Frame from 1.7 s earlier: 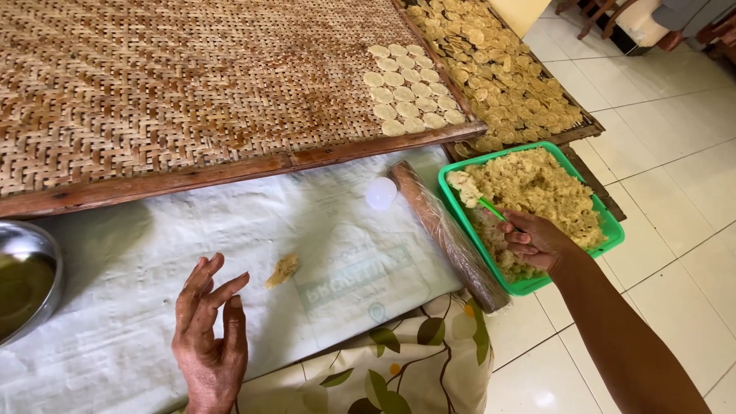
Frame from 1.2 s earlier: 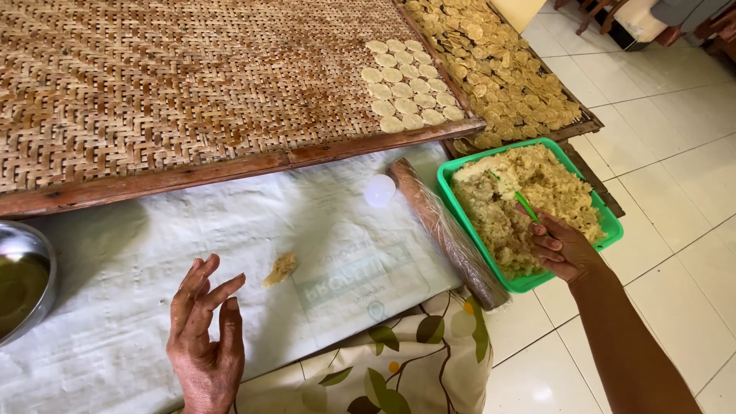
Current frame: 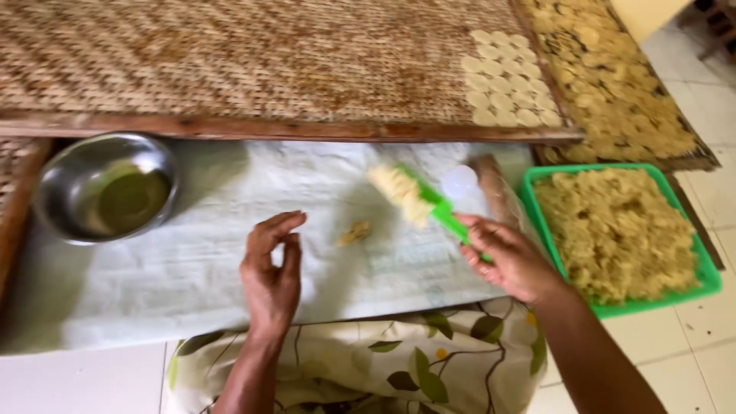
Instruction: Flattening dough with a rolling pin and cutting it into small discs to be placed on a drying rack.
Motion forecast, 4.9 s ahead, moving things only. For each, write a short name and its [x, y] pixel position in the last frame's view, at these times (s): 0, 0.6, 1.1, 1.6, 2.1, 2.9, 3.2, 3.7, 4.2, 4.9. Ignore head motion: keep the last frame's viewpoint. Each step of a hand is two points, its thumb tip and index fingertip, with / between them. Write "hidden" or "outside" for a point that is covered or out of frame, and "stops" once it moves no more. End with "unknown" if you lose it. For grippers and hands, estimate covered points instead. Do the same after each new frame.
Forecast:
green plastic spatula: [443, 214] [379, 241] [696, 210] [503, 204] [478, 208] stops
plastic-wrapped wooden rolling pin: [506, 213] [506, 213] [506, 213] [506, 213] [523, 237] [439, 230] [346, 241] [341, 184] [353, 224] [363, 264]
portion of pale yellow dough: [399, 192] [340, 238] [346, 237] [346, 237] [346, 237] [346, 237] [348, 230] [351, 217] [342, 210] [351, 224]
left hand: [294, 239]/[301, 220] [327, 252]/[326, 242] [320, 255]/[320, 238] [316, 247]/[319, 233] [318, 252]/[322, 235] [288, 239]/[297, 215] [325, 211]/[310, 169] [310, 160]/[293, 117] [340, 232]/[315, 195] [341, 285]/[333, 237]
right hand: [482, 228]/[463, 214] [405, 272]/[392, 245] [677, 255]/[670, 248] [522, 236]/[518, 210] [508, 255]/[514, 219] [447, 250]/[440, 195] [359, 259]/[339, 221] [340, 150]/[342, 124] [359, 221]/[363, 180] [385, 283]/[384, 240]

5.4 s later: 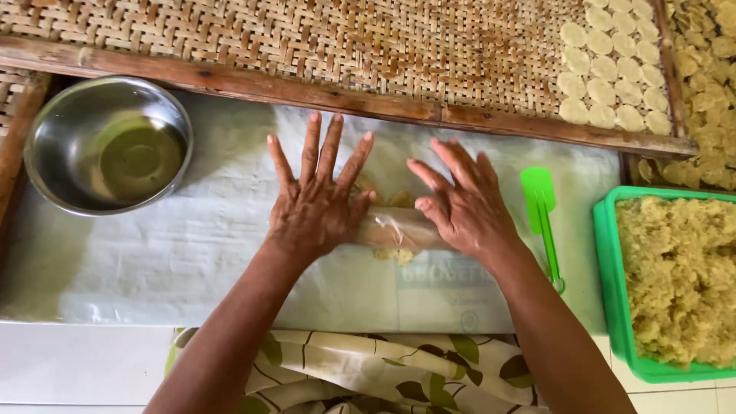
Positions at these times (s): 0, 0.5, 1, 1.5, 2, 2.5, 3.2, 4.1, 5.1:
plastic-wrapped wooden rolling pin: [396, 228] [400, 285] [395, 273] [390, 269] [389, 237] [392, 283] [395, 294] [390, 234] [287, 174]
portion of pale yellow dough: [389, 204] [387, 220] [385, 224] [384, 227] [386, 207] [381, 224] [371, 238] [390, 263] [387, 246]
left hand: [375, 196]/[369, 137] [369, 308]/[349, 252] [376, 293]/[356, 239] [373, 254]/[369, 196] [365, 200]/[355, 138] [359, 306]/[342, 251] [353, 318]/[349, 269] [367, 229]/[344, 173] [237, 243]/[180, 176]
right hand: [417, 202]/[416, 163] [417, 300]/[440, 246] [429, 310]/[428, 250] [415, 275]/[415, 225] [414, 214]/[409, 172] [413, 298]/[424, 243] [385, 242]/[385, 222] [420, 206]/[415, 176] [426, 219]/[422, 199]

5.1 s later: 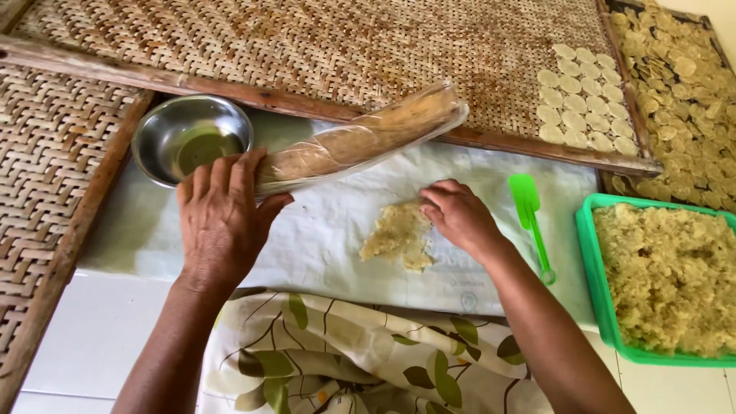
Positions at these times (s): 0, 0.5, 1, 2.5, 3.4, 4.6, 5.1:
plastic-wrapped wooden rolling pin: [328, 153] [360, 178] [370, 195] [403, 238] [344, 189] [394, 228] [395, 247]
portion of pale yellow dough: [398, 233] [392, 237] [387, 249] [399, 217] [388, 236] [406, 248] [406, 268]
left hand: [291, 201]/[261, 151] [322, 216]/[299, 172] [336, 228]/[319, 183] [372, 252]/[362, 210] [307, 232]/[289, 187] [362, 212]/[352, 177] [362, 264]/[355, 219]
right hand: [428, 207]/[425, 190] [415, 221]/[410, 202] [429, 269]/[413, 253] [434, 244]/[447, 204] [393, 253]/[390, 240] [437, 206]/[432, 184] [433, 268]/[443, 224]

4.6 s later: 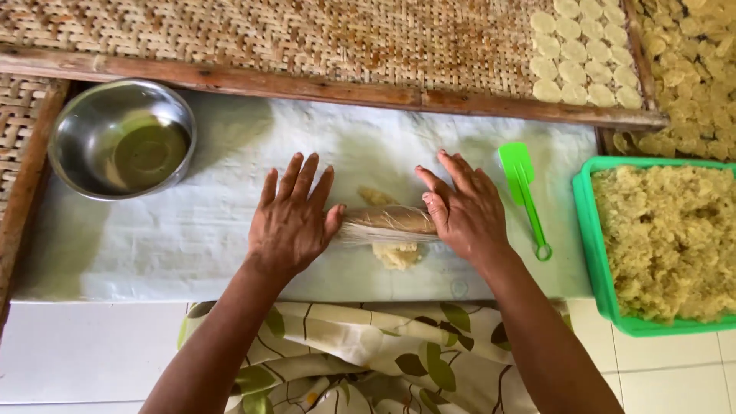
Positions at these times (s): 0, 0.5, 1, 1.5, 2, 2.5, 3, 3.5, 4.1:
plastic-wrapped wooden rolling pin: [378, 224] [380, 247] [390, 278] [386, 247] [381, 240] [384, 236] [384, 214] [382, 246] [366, 197]
portion of pale yellow dough: [393, 246] [394, 271] [389, 233] [389, 220] [389, 215] [389, 210] [395, 242] [389, 217] [384, 243]
left hand: [340, 208]/[326, 167] [344, 269]/[333, 217] [364, 303]/[336, 257] [346, 229]/[332, 223] [349, 221]/[338, 180] [352, 223]/[340, 175] [353, 191]/[345, 145] [367, 264]/[341, 216] [330, 234]/[301, 189]
right hand: [427, 195]/[421, 169] [424, 269]/[435, 220] [445, 276]/[456, 259] [448, 208]/[448, 210] [432, 202]/[424, 179] [433, 206]/[429, 174] [420, 177]/[415, 145] [422, 242]/[427, 196] [401, 296]/[397, 284]

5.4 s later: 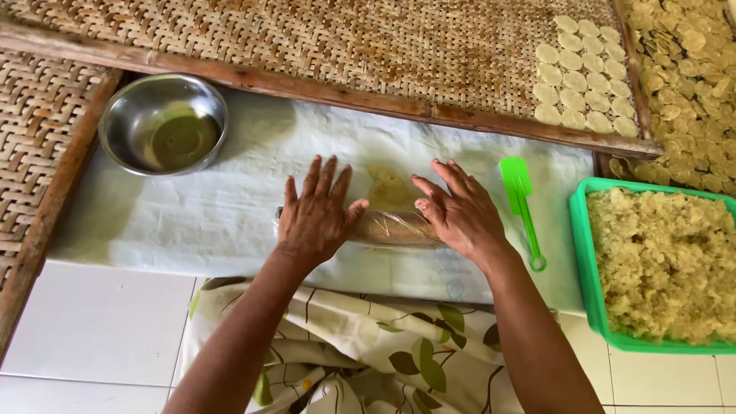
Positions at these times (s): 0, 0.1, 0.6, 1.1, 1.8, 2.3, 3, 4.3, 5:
plastic-wrapped wooden rolling pin: [385, 228] [386, 222] [390, 246] [390, 212] [389, 233] [389, 250] [386, 204] [383, 256] [386, 221]
portion of pale yellow dough: [392, 199] [393, 192] [398, 203] [397, 231] [396, 207] [396, 207] [397, 228] [394, 213] [395, 250]
left hand: [366, 205]/[345, 167] [362, 199]/[345, 164] [367, 244]/[353, 199] [371, 180]/[366, 135] [367, 218]/[359, 187] [371, 258]/[370, 216] [370, 177]/[371, 135] [369, 269]/[360, 223] [363, 248]/[353, 187]
right hand: [421, 204]/[418, 179] [421, 200]/[418, 175] [436, 236]/[436, 204] [422, 178]/[420, 151] [427, 214]/[425, 186] [426, 251]/[442, 211] [416, 168]/[416, 138] [413, 269]/[434, 223] [429, 277]/[431, 254]

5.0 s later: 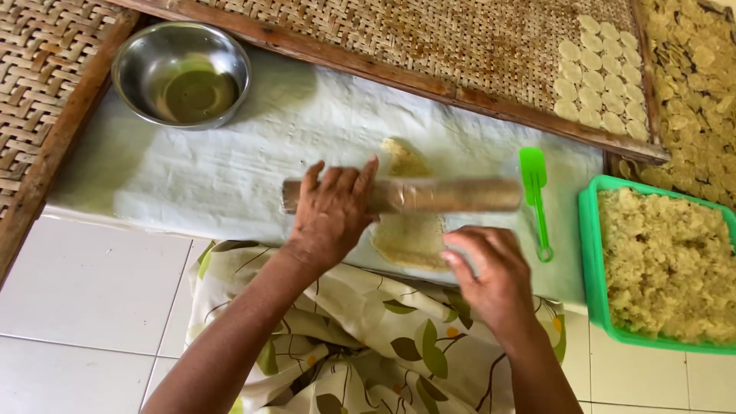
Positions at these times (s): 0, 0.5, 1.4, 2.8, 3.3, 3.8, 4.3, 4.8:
plastic-wrapped wooden rolling pin: [401, 195] [386, 177] [392, 213] [396, 180] [392, 201] [393, 221] [391, 225] [386, 221]
portion of pale yellow dough: [411, 224] [405, 210] [409, 175] [409, 204] [407, 179] [407, 183] [404, 176] [399, 184]
left hand: [374, 222]/[371, 157] [358, 207]/[347, 135] [370, 237]/[372, 175] [371, 140]/[380, 91] [379, 174]/[376, 137] [382, 214]/[372, 173] [383, 235]/[377, 189] [382, 232]/[374, 184]
right hand: [443, 254]/[448, 230] [419, 249]/[420, 241] [443, 207]/[441, 180] [429, 135]/[433, 104] [426, 169]/[430, 139] [437, 208]/[437, 176] [417, 162]/[414, 138] [409, 186]/[412, 170]

